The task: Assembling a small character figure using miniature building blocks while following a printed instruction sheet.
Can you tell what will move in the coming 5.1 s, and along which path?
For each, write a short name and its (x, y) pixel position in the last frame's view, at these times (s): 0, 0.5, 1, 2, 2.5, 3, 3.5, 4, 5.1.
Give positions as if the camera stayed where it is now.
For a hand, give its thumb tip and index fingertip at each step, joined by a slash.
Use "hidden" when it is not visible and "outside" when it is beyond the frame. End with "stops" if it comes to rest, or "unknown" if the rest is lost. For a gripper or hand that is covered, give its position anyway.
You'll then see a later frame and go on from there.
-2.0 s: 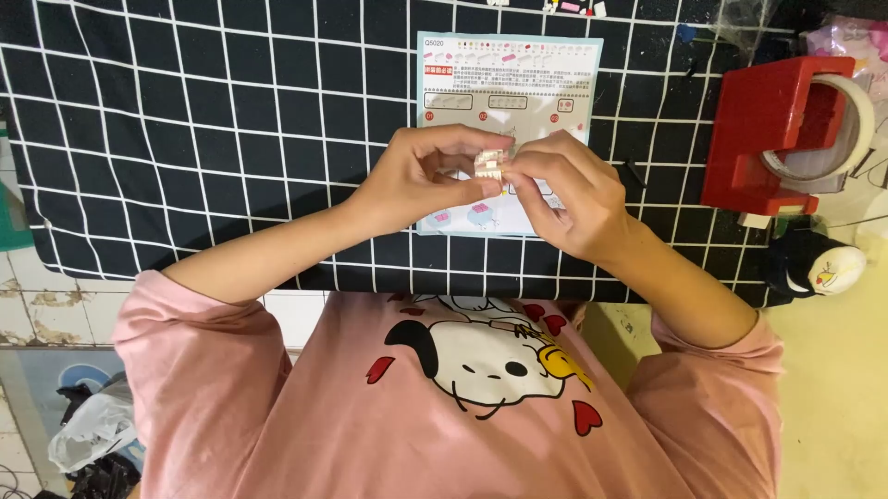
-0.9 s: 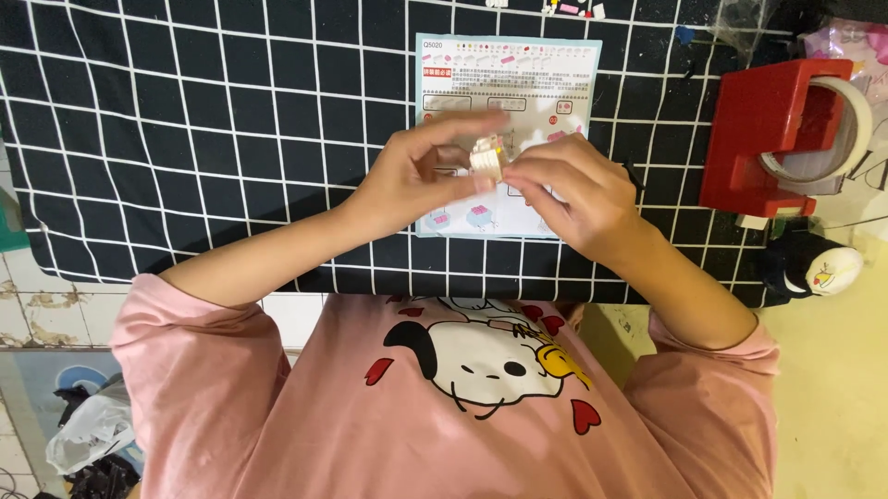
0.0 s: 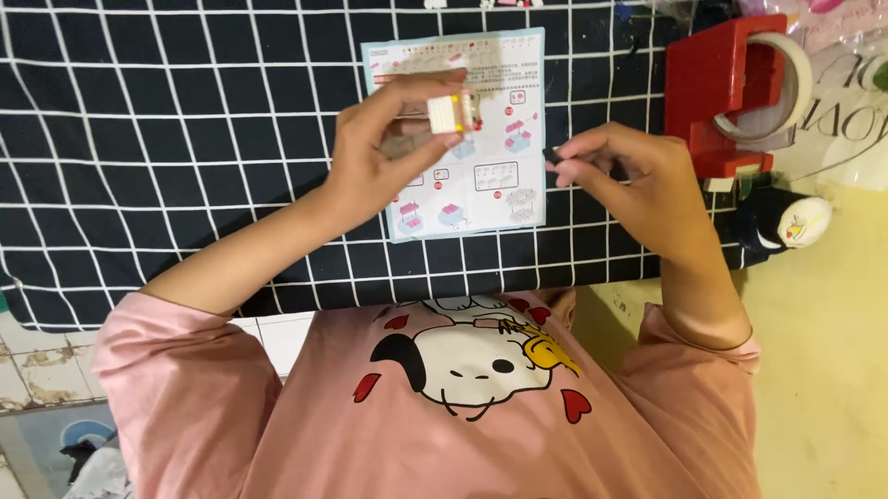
pink and white block figure body: (444, 115) (457, 170) (457, 177) (459, 183) (462, 186) (454, 175) (452, 172) (453, 162) (459, 126)
white block cat head with red bow: (469, 109) (480, 139) (466, 143) (461, 140) (459, 138) (475, 139) (470, 142) (454, 130) (458, 98)
black brick separator tool: (554, 157) (507, 188) (495, 183) (496, 193) (489, 199) (491, 194) (487, 186) (479, 174) hidden
left hand: (461, 140)/(453, 89) (468, 186)/(467, 152) (479, 206)/(456, 151) (478, 204)/(451, 163) (456, 184)/(456, 175) (459, 182)/(456, 157) (464, 180)/(454, 151) (460, 165)/(453, 150) (450, 138)/(455, 133)
right hand: (558, 172)/(558, 160) (521, 187)/(514, 182) (527, 192)/(529, 190) (525, 201)/(525, 205) (516, 215)/(507, 220) (508, 207)/(520, 198) (497, 200)/(497, 180) (497, 191)/(489, 180) (483, 143)/(476, 133)

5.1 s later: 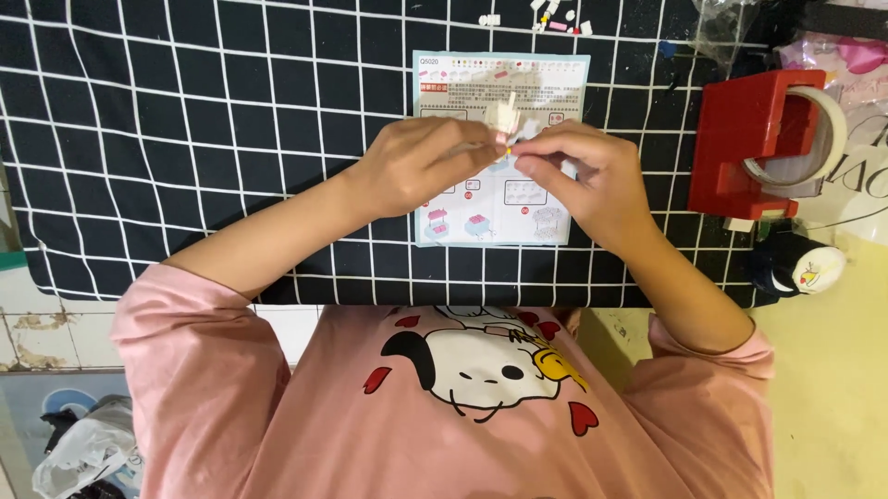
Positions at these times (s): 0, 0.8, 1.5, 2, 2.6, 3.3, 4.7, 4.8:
pink and white block figure body: (501, 144) (496, 141) (497, 151) (500, 149) (490, 115) (479, 129) (486, 133) (485, 119)
white block cat head with red bow: (504, 118) (502, 118) (504, 120) (504, 122) (510, 105) (506, 122) (515, 132) (515, 118)
left hand: (491, 155)/(498, 151) (490, 160)/(485, 162) (490, 157)/(500, 144) (493, 158)/(507, 151) (496, 131)/(488, 102) (493, 158)/(477, 108) (494, 167)/(483, 113) (490, 150)/(481, 103)
right hand: (522, 163)/(516, 153) (516, 157)/(505, 163) (509, 154)/(512, 144) (502, 162)/(509, 148) (691, 79)/(684, 75) (595, 100)/(594, 82) (515, 157)/(519, 158) (540, 143)/(536, 150)

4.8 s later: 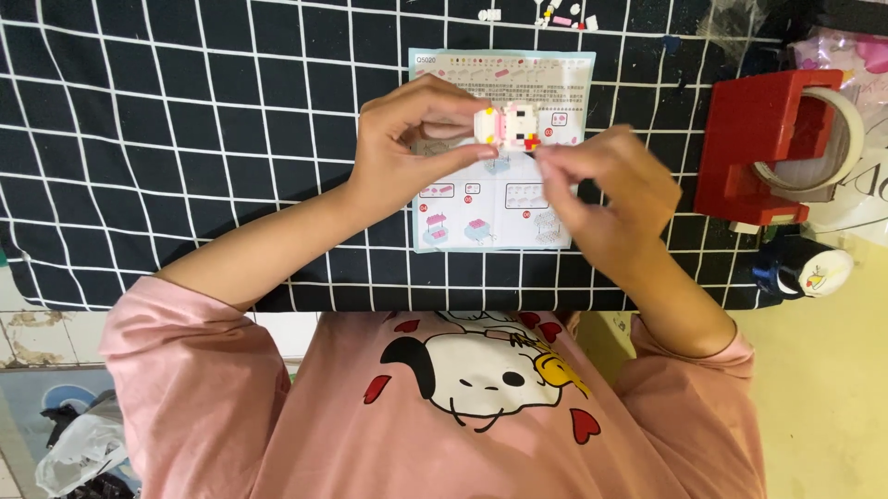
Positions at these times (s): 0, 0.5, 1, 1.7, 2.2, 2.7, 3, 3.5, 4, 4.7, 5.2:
pink and white block figure body: (488, 126) (499, 148) (503, 157) (505, 171) (501, 182) (507, 159) (511, 164) (511, 182) (516, 182) (516, 170) (513, 167)
white block cat head with red bow: (520, 126) (531, 151) (536, 165) (538, 178) (532, 183) (539, 155) (546, 172) (546, 184) (552, 186) (552, 175) (551, 171)
left hand: (493, 159)/(484, 110) (496, 175)/(496, 133) (500, 179)/(505, 140) (499, 186)/(504, 151) (498, 195)/(493, 170) (499, 175)/(506, 150) (505, 182)/(514, 150) (505, 194)/(507, 177) (506, 192)/(509, 176) (505, 182)/(511, 165) (505, 180)/(508, 162)
right hand: (546, 151)/(542, 160) (504, 199)/(530, 112) (505, 182)/(510, 138) (509, 186)/(513, 149) (507, 198)/(503, 159) (513, 171)/(519, 132) (514, 173)/(524, 152) (510, 183)/(513, 170) (513, 182)/(521, 172) (518, 174)/(522, 157) (513, 174)/(520, 154)

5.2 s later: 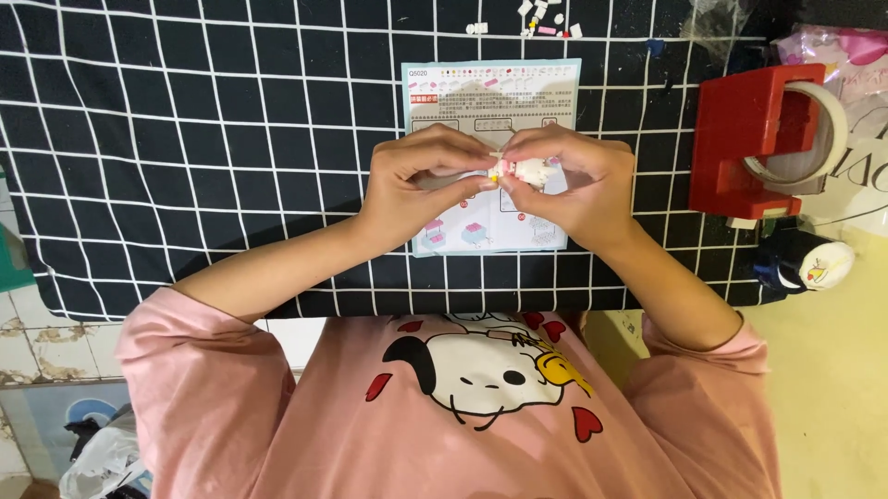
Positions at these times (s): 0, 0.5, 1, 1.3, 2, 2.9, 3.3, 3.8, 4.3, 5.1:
pink and white block figure body: (499, 171) (496, 157) (479, 138) (462, 108) (473, 143) (493, 212) (489, 201) (482, 213) (481, 225) (464, 175)
white block cat head with red bow: (533, 172) (535, 161) (535, 139) (536, 119) stops
left hand: (493, 183)/(494, 166) (489, 169)/(491, 144) (466, 146)/(476, 117) (446, 117)/(456, 88) (469, 165)/(461, 121) (486, 228)/(482, 206) (483, 210)/(485, 197) (483, 220)/(486, 197) (480, 237)/(485, 220) (459, 190)/(464, 169)
right hand: (500, 177)/(505, 158) (508, 170)/(508, 136) (511, 144)/(516, 102) (510, 135)/(525, 94) (517, 144)/(530, 98) (491, 225)/(506, 224) (492, 213)/(495, 210) (498, 217)/(500, 214) (502, 229)/(501, 224) (554, 155)/(542, 181)

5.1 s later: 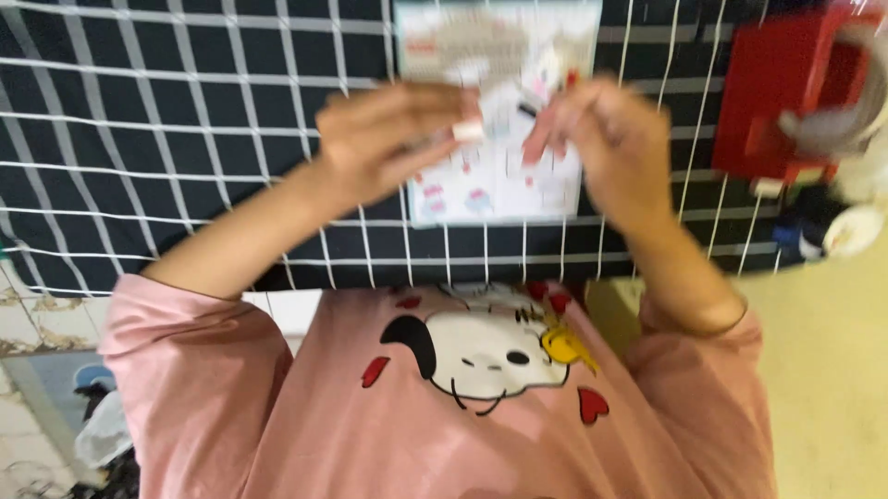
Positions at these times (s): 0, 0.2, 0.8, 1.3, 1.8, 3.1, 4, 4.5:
pink and white block figure body: (468, 128) (460, 105) (485, 132) (491, 127) (496, 122) (487, 126) (501, 132) (489, 174)
left hand: (461, 145)/(467, 120) (469, 117)/(467, 94) (487, 147)/(478, 124) (495, 155)/(506, 151) (494, 130)/(502, 112) (491, 138)/(506, 110) (493, 145)/(503, 131) (490, 160)/(498, 165)
right hand: (568, 104)/(553, 135) (606, 92)/(587, 104) (538, 148)/(544, 137) (511, 128)/(501, 136) (517, 113)/(508, 116) (497, 146)/(492, 147) (512, 140)/(507, 135) (515, 157)/(506, 161)

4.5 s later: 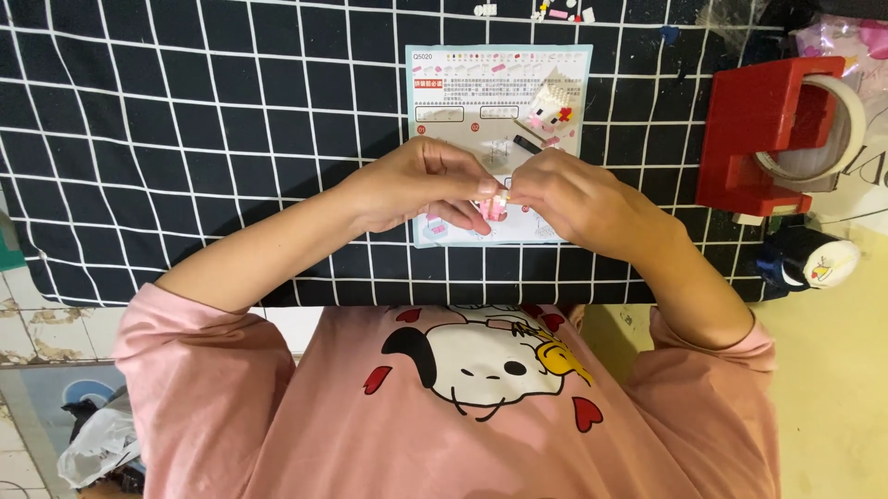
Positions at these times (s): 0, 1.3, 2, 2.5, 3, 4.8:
pink and white block figure body: (493, 205) (446, 75) (448, 75) (451, 81) (444, 85) (426, 37)
tiny white brick: hidden hidden (536, 20) (469, 77) (456, 76) hidden
left hand: (493, 193)/(501, 197) (437, 68)/(453, 56) (443, 90)/(451, 38) (448, 106)/(444, 59) (446, 107)/(436, 63) (429, 71)/(424, 14)
right hand: (517, 191)/(509, 194) outside (547, 15)/(535, 21) (478, 74)/(472, 72) (466, 70)/(461, 66) outside

